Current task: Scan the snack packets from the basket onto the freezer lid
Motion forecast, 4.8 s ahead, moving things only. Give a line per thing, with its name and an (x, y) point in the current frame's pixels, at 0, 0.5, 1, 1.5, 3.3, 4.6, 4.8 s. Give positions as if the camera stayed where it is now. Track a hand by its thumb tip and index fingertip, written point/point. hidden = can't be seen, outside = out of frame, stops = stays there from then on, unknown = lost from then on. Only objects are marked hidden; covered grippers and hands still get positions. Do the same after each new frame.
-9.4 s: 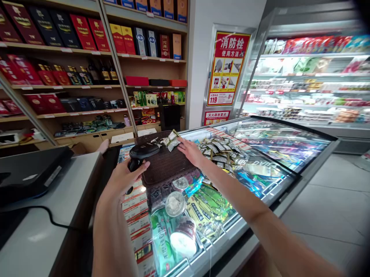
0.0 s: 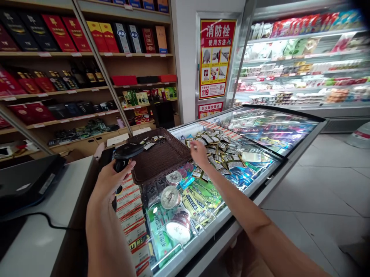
black handheld barcode scanner: (126, 154) (120, 156) (114, 157) (130, 151) (154, 152) (125, 157) (132, 156)
brown wicker basket: (158, 155) (159, 164) stops
gold-edged snack packet: hidden (148, 151) (158, 146) (171, 141) (220, 146) hidden hidden
left hand: (137, 162)/(128, 167) (132, 163)/(124, 169) (127, 163)/(121, 169) (142, 161)/(135, 165) (163, 165)/(153, 167) (135, 166)/(129, 170) (141, 165)/(136, 168)
right hand: (190, 147)/(189, 147) (146, 156)/(153, 160) unknown

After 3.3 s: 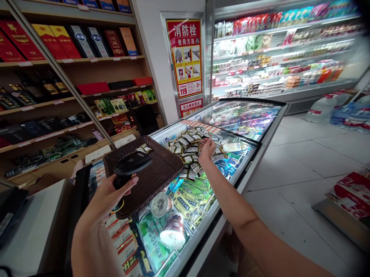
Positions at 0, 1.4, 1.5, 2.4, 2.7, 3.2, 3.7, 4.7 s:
black handheld barcode scanner: (131, 166) (97, 178) (104, 175) (138, 169) (140, 169) (134, 169) (87, 182) (77, 189)
gold-edged snack packet: (145, 148) (150, 146) (150, 146) (176, 159) (177, 158) (210, 153) hidden hidden
gold-edged snack packet: (129, 162) (129, 162) (129, 162) (129, 162) (129, 162) (129, 162) (129, 162) (129, 173)
left hand: (141, 179)/(133, 182) (109, 186)/(106, 191) (116, 184)/(113, 187) (146, 182)/(139, 186) (148, 182)/(141, 185) (142, 183)/(135, 185) (107, 193)/(94, 198) (95, 197)/(85, 206)

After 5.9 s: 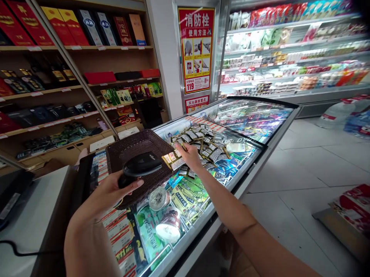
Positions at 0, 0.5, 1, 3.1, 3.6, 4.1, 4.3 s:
black handheld barcode scanner: hidden hidden (130, 164) (161, 170) (162, 166) (160, 164) (151, 169)
gold-edged snack packet: (173, 159) (184, 152) hidden hidden hidden hidden hidden
right hand: (176, 144)/(187, 153) (186, 138)/(189, 142) (209, 138)/(215, 137) (165, 172)/(161, 169) (164, 170)/(162, 165) (159, 175)/(159, 167) (156, 181)/(152, 175)

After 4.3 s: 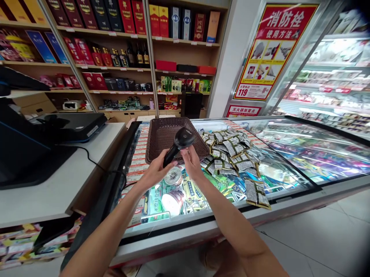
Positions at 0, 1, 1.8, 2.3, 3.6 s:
black handheld barcode scanner: (181, 142) (144, 132) (147, 137) (152, 142) (162, 149)
gold-edged snack packet: hidden hidden (214, 149) (216, 135) (200, 138)
left hand: (178, 162)/(176, 153) (150, 151)/(147, 148) (153, 151)/(150, 156) (156, 152)/(155, 158) (162, 162)/(158, 163)
right hand: (182, 150)/(180, 147) (194, 146)/(191, 141) (213, 154)/(212, 144) (224, 132)/(219, 132) (204, 139)/(209, 139)

